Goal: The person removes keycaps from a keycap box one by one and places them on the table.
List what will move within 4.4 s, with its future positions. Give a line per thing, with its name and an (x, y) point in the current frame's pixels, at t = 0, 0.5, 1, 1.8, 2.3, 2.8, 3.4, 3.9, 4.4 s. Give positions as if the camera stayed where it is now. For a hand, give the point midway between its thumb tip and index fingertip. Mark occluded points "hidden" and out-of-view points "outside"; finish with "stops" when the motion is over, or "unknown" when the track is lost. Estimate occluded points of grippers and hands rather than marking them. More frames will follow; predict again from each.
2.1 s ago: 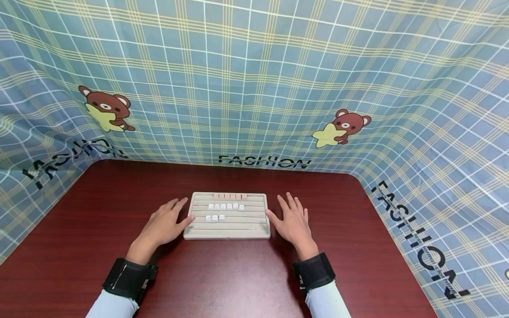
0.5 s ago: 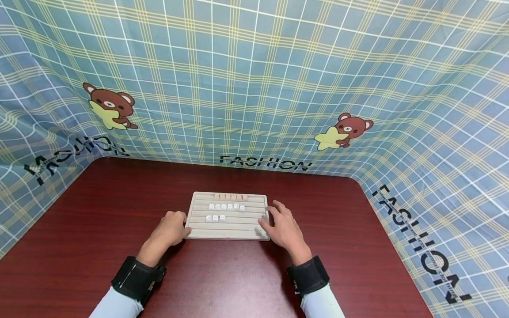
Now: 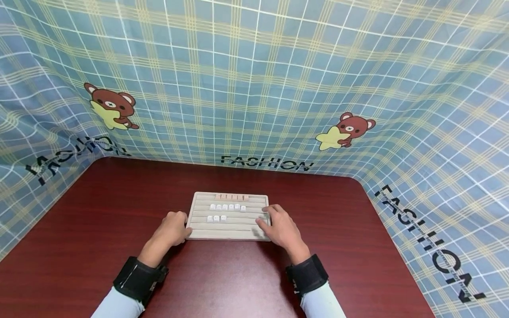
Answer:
white keycap: (243, 208) (243, 208) (243, 208) (243, 208) (243, 208) (243, 208) (251, 206) (265, 208) (275, 211)
right hand: (260, 216) (250, 209) (243, 207) (243, 211) (244, 211) (244, 212) (251, 209) (266, 209) (275, 213)

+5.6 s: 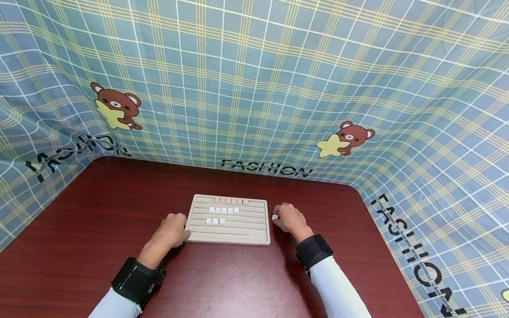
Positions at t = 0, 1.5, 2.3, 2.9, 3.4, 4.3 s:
right hand: (275, 220) (242, 209) (236, 212) (236, 213) (236, 213) (241, 213)

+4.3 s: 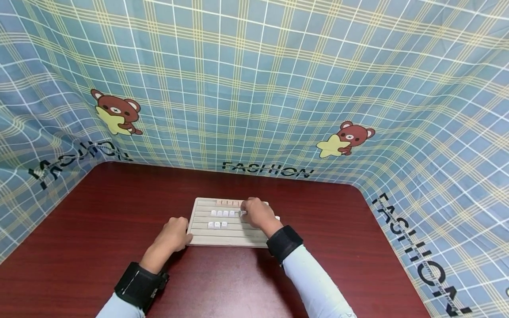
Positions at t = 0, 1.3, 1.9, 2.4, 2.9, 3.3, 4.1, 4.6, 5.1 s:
white keycap: (243, 213) (273, 212) (273, 214) (273, 214) hidden hidden hidden (273, 214) (273, 214)
right hand: (242, 215) (273, 212) (272, 215) (273, 213) (269, 209) (258, 208) (240, 211) (232, 213) (232, 216)

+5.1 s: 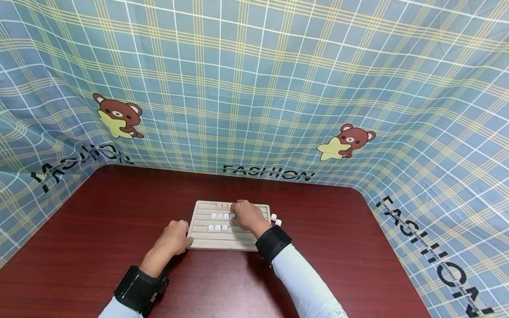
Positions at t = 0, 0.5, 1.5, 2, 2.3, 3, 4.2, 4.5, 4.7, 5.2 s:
white keycap: (232, 216) (231, 216) (232, 217) (234, 216) (239, 216) (253, 216) (280, 214) stops
right hand: (233, 219) (232, 219) (233, 219) (236, 219) (240, 219) (254, 217) (280, 216) stops

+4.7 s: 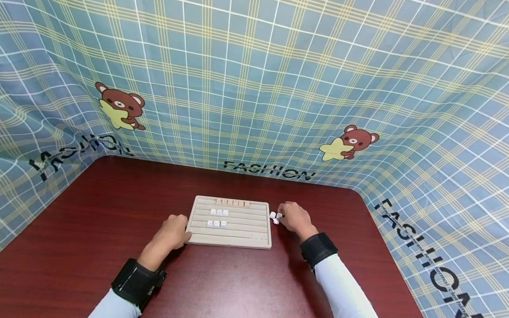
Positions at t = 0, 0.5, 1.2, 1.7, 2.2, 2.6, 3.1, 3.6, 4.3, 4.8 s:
white keycap: (224, 224) (224, 224) (224, 224) (224, 224) (224, 224) (224, 224) (223, 224) (223, 224) (225, 223) (237, 223)
right hand: (280, 218) (281, 217) (260, 212) (237, 213) (223, 221) (221, 225) (222, 226) (222, 226) (224, 225) (236, 225)

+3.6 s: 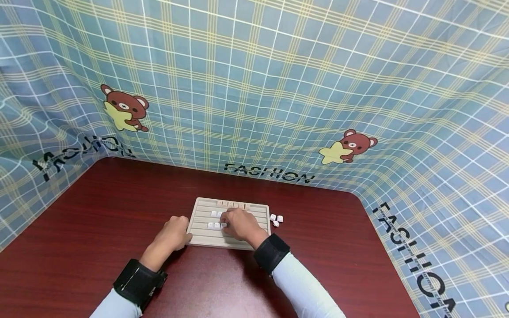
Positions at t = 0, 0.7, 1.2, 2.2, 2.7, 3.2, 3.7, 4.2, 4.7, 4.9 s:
white keycap: (224, 225) (226, 224) (238, 225) (273, 222) (272, 224) (273, 225) (273, 224) hidden hidden hidden
right hand: (223, 227) (225, 227) (237, 227) (272, 224) (273, 226) (273, 227) (272, 226) (265, 222) (244, 218) (238, 217)

